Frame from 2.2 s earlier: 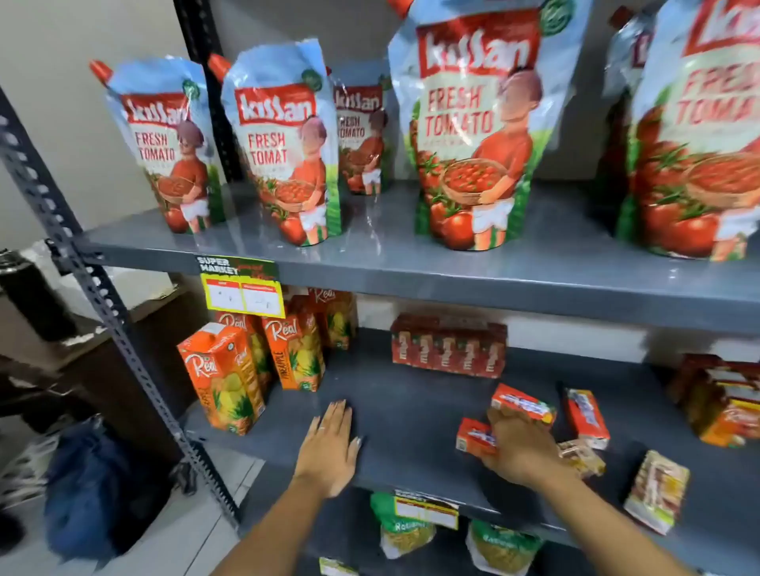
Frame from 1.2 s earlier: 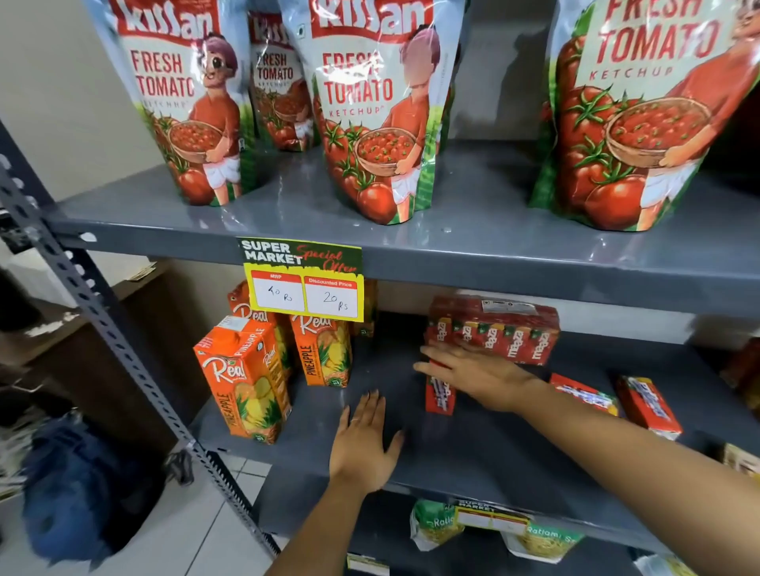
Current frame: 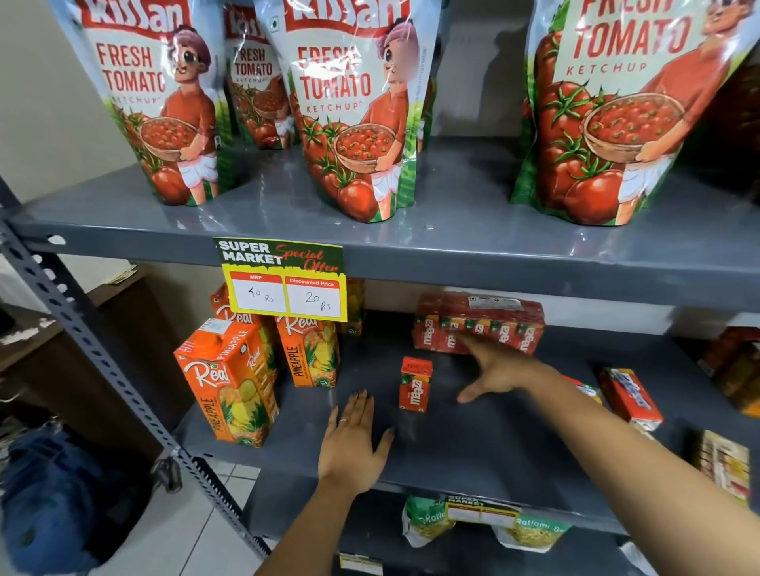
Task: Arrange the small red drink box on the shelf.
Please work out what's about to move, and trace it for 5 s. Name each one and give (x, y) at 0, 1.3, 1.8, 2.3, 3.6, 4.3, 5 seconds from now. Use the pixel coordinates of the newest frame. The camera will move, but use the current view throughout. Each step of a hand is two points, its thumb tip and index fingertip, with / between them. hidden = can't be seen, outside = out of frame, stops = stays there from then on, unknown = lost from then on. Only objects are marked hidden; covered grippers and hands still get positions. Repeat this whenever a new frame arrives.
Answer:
small red Maaza drink box: (585, 390) (471, 394) (464, 394) (456, 390) stops
small red Maaza drink box: (631, 398) (631, 398) (631, 398) (631, 398) (511, 391) (511, 398) (505, 396)
right hand: (459, 403)/(454, 335) (497, 374)/(450, 359) (476, 390)/(461, 378) (451, 402)/(451, 359) (492, 411)/(520, 413) (503, 418)/(526, 378) (482, 419)/(505, 407)

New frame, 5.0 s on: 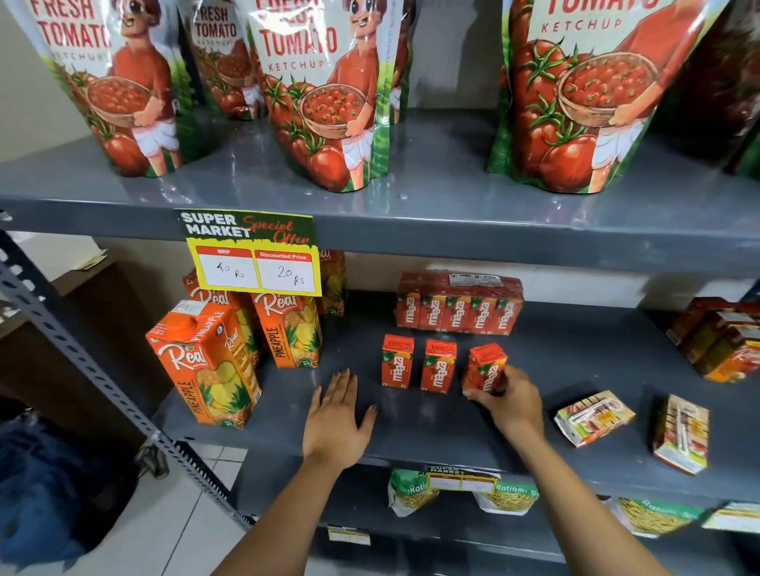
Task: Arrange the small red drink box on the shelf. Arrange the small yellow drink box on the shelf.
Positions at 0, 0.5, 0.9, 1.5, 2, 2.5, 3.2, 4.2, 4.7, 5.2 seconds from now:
small yellow Real drink box: (594, 418) (594, 418) (613, 419) outside outside outside outside stops
small yellow Real drink box: (682, 433) (682, 433) (682, 433) (682, 433) (682, 433) (682, 433) (682, 433) outside outside outside
left hand: (373, 403)/(350, 371) (373, 404)/(348, 375) (553, 437)/(551, 408) (581, 407)/(559, 374) stops
right hand: (463, 393)/(485, 381) (471, 392)/(535, 354) (597, 429)/(573, 387) outside outside outside/(758, 399) outside outside outside outside

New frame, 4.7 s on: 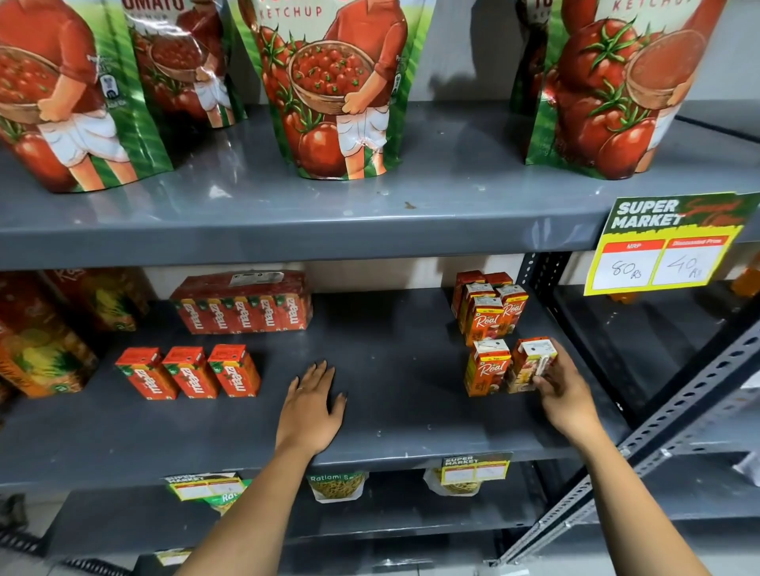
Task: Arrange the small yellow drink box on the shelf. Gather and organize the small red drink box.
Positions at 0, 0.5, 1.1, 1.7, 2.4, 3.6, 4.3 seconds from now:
small red Maaza drink box: (147, 372) (147, 372) (147, 372) (147, 372) (147, 372) (165, 374) (154, 439)
small red Maaza drink box: (191, 372) (191, 372) (191, 372) (191, 372) (191, 372) (196, 373) (192, 436)
small red Maaza drink box: (235, 369) (235, 369) (235, 369) (235, 369) (235, 369) (228, 373) (230, 433)
small yellow Real drink box: (487, 367) (487, 367) (487, 367) (477, 396) (467, 416) (427, 421) (427, 421)
small yellow Real drink box: (530, 365) (535, 365) (530, 362) (509, 393) (500, 415) (434, 400) (434, 400)
left hand: (341, 390)/(330, 362) (341, 389)/(331, 361) (453, 351)/(444, 343) (481, 375)/(483, 385) (462, 393)/(458, 394) (138, 352)/(168, 354) (108, 416)/(163, 420)
right hand: (541, 387)/(546, 344) (530, 389)/(536, 346) (555, 330)/(532, 334) (517, 370)/(502, 365) (511, 393)/(503, 380) (218, 350)/(225, 340) (202, 408)/(202, 410)

